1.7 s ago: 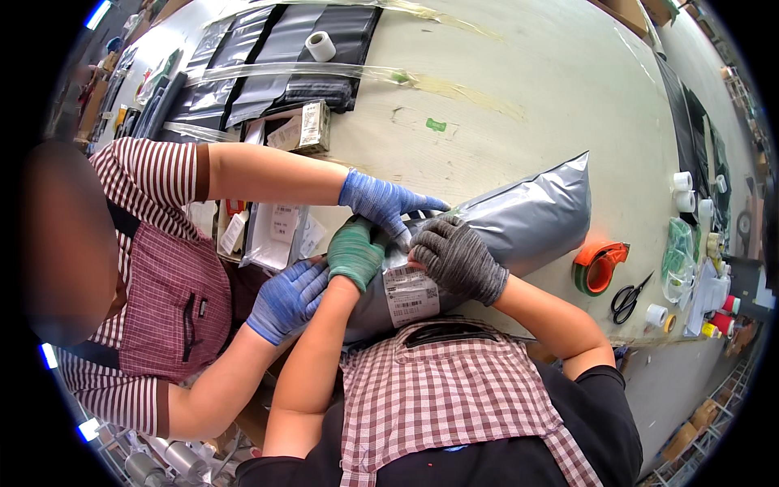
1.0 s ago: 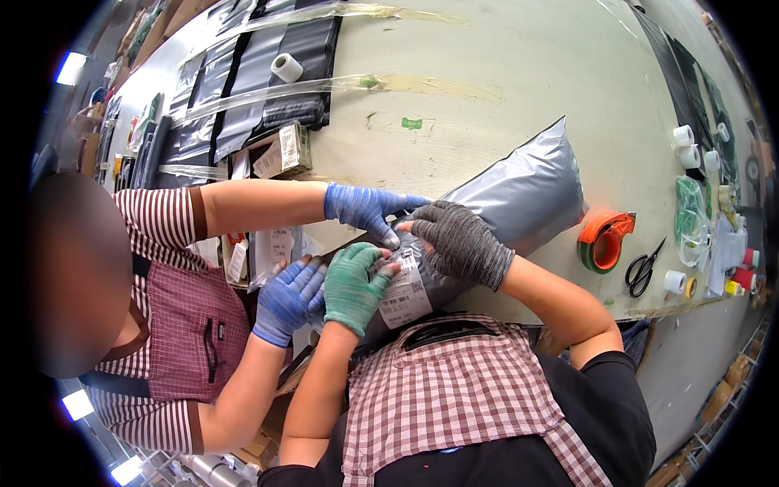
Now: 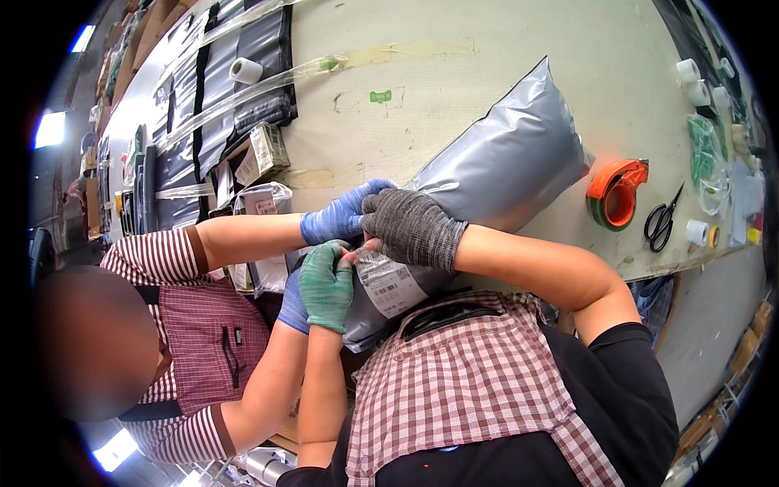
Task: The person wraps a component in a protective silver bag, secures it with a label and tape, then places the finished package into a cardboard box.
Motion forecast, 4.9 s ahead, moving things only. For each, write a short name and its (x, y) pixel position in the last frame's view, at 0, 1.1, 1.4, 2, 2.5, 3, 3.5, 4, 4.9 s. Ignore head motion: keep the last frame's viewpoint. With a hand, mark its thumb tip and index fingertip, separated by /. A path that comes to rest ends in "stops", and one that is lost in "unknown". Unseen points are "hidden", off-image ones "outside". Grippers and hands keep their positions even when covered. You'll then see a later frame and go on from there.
silver bag package with label: (446, 205) (433, 208) (439, 206) (442, 205) (450, 202) (460, 198) (463, 209) (446, 199) (428, 171)
left hand: (349, 251)/(344, 251) (344, 253)/(337, 255) (343, 250)/(335, 253) (352, 239)/(344, 241) (349, 245)/(338, 226) (392, 256)/(366, 222) (385, 273)/(370, 246) (339, 337)/(330, 324) (315, 283)/(330, 264)
right hand: (368, 248)/(376, 233) (364, 243)/(370, 230) (365, 240)/(370, 228) (370, 234)/(374, 219) (367, 232)/(374, 212) (365, 203)/(374, 200) (360, 220)/(362, 216) (384, 266)/(390, 220) (550, 82)/(539, 84)

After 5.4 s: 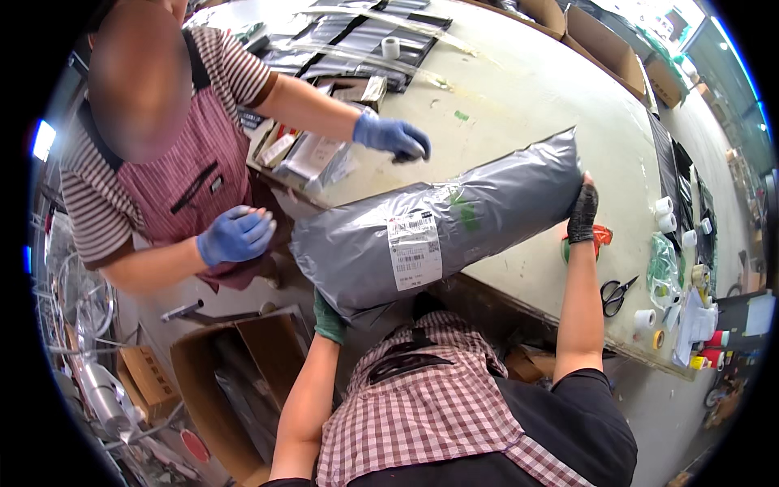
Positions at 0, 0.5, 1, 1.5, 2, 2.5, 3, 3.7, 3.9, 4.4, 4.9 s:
silver bag package with label: (444, 228) (370, 294) (246, 394) (236, 416) (236, 414) (239, 399) (239, 399) (239, 399) hidden hidden hidden
orange tape dispenser with green tape: (596, 239) (596, 239) (596, 239) (596, 239) (596, 239) (596, 239) (596, 239) (596, 239) (592, 251) (597, 255) (606, 248)
left hand: (326, 269)/(342, 254) (274, 381)/(285, 361) outside/(270, 472) outside outside (319, 439)/(325, 438) (310, 375)/(315, 377) (393, 249)/(399, 245) (397, 226)/(402, 222) (409, 224)/(414, 217) (430, 236)/(439, 231)
right hand: (597, 181)/(589, 173) (520, 181)/(504, 163) (175, 353)/(177, 335) (166, 358)/(165, 345) (167, 361)/(165, 345) (318, 339)/(314, 336) (484, 328)/(480, 321) (570, 273)/(586, 258) (573, 264)/(593, 259) (587, 274)/(597, 271) (554, 297)/(567, 289)

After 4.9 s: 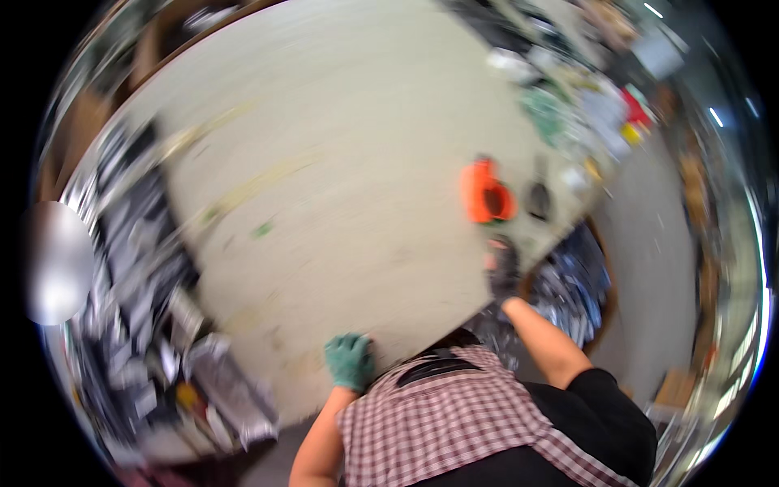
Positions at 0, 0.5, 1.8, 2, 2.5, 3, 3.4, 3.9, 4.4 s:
long white plastic-wrapped component: hidden hidden (455, 249) (441, 274) (431, 262) (438, 261) (474, 251) stops
white tape dispenser with yellow tape: hidden (585, 131) (585, 131) (585, 131) (585, 131) (584, 126) (613, 208) (575, 373) (547, 368)
left hand: (369, 349)/(370, 340) (445, 239)/(437, 212) (483, 295)/(464, 266) (442, 272)/(403, 251) (468, 293)/(487, 277) (483, 307)/(495, 280) (577, 240)/(551, 200) (539, 333)/(536, 317) (526, 323)/(522, 322)
right hand: (491, 258)/(493, 243) (493, 274)/(490, 268) (520, 289)/(555, 234) (482, 300)/(480, 269) (558, 163)/(555, 163) (581, 128)/(590, 137) (581, 232)/(592, 207) (517, 403)/(515, 365) (497, 389)/(486, 374)

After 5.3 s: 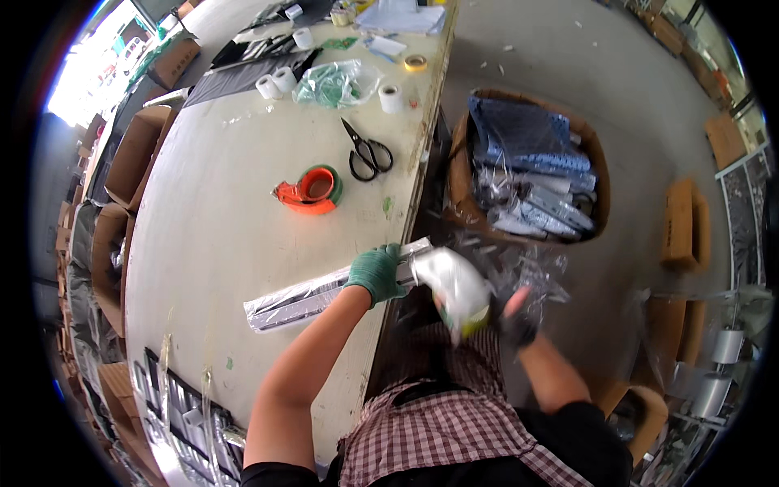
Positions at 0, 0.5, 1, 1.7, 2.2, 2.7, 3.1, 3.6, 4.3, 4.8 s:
long white plastic-wrapped component: (337, 287) (365, 292) (352, 271) (328, 264) (358, 281) (358, 281) (349, 278) (351, 270) (341, 267) (324, 290)
white tape dispenser with yellow tape: (454, 292) (461, 273) (471, 313) (498, 291) (460, 361) (461, 322) (453, 319) (454, 316) (455, 317) (427, 176)
left hand: (407, 291)/(395, 257) (425, 317)/(437, 282) (413, 278)/(400, 240) (250, 249)/(262, 247) (414, 308)/(424, 318) (424, 213)/(408, 218) (414, 282)/(411, 241) (420, 286)/(415, 250) (412, 267)/(402, 230) (436, 288)/(438, 286)
right hand: (513, 267)/(462, 274) (471, 240)/(449, 249) (485, 331)/(468, 318) (498, 297)/(491, 295) (464, 395)/(457, 361) (459, 348)/(454, 344) (472, 327)/(442, 340) (487, 290)/(444, 298) (451, 312)/(463, 316) (426, 206)/(436, 190)

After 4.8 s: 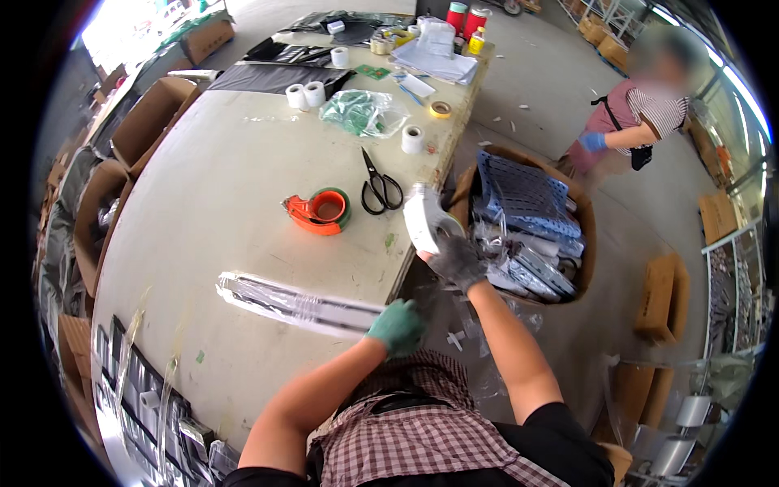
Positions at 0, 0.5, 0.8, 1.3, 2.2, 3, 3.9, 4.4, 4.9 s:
long white plastic-wrapped component: (310, 310) (276, 321) (276, 321) (276, 321) (276, 321) hidden hidden hidden hidden
white tape dispenser with yellow tape: (428, 223) (347, 164) (343, 183) stops
black scissors: (377, 185) (377, 185) (373, 191) (394, 184) (408, 205) (442, 232) (596, 417) (614, 446) (615, 457)
left hand: (418, 328)/(420, 325) (462, 379)/(481, 353) (491, 359)/(525, 332) (494, 332)/(525, 300) (369, 224)/(369, 196) (413, 231)/(416, 204) (574, 345)/(574, 345) (654, 355)/(652, 357) (655, 411)/(654, 413)
right hand: (421, 249)/(433, 236) (353, 184)/(351, 169) (382, 205)/(393, 181) (393, 190)/(399, 191) (391, 223)/(389, 214) (414, 236)/(418, 231) (577, 410)/(576, 408) (599, 439)/(596, 443) (601, 453)/(596, 457)

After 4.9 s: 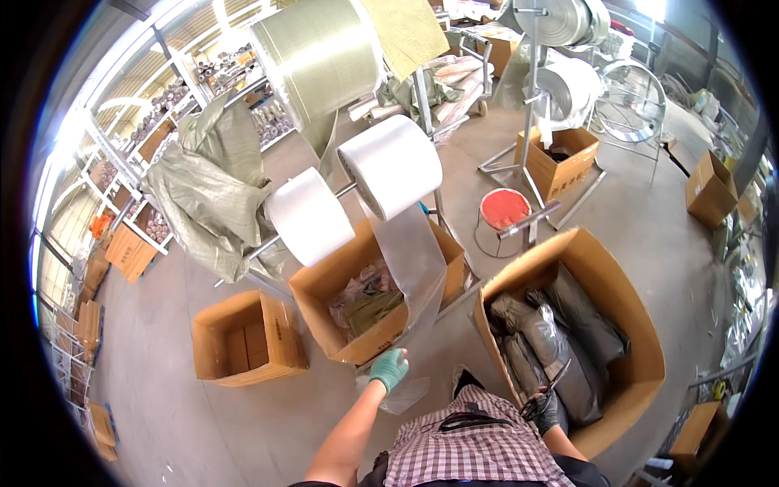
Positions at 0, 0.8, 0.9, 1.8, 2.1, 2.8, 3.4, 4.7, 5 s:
black scissors: (544, 394) (492, 351) (480, 361) (475, 355) (469, 379) (481, 379) (457, 368) hidden (509, 363)
left hand: (405, 361)/(404, 351) (387, 185)/(386, 176) (402, 196)/(402, 186) (351, 200)/(351, 202) (300, 180)/(297, 186) (323, 154)/(294, 149) (425, 224)/(434, 183) (446, 362)/(485, 349) (445, 337)/(482, 328)
right hand: (535, 392)/(541, 386) (480, 346)/(487, 346) (469, 354)/(474, 355) (466, 349)/(465, 348) (460, 367)/(469, 369) (470, 369)/(478, 369) (448, 367)/(446, 364) (453, 265)/(465, 258) (497, 361)/(506, 353)

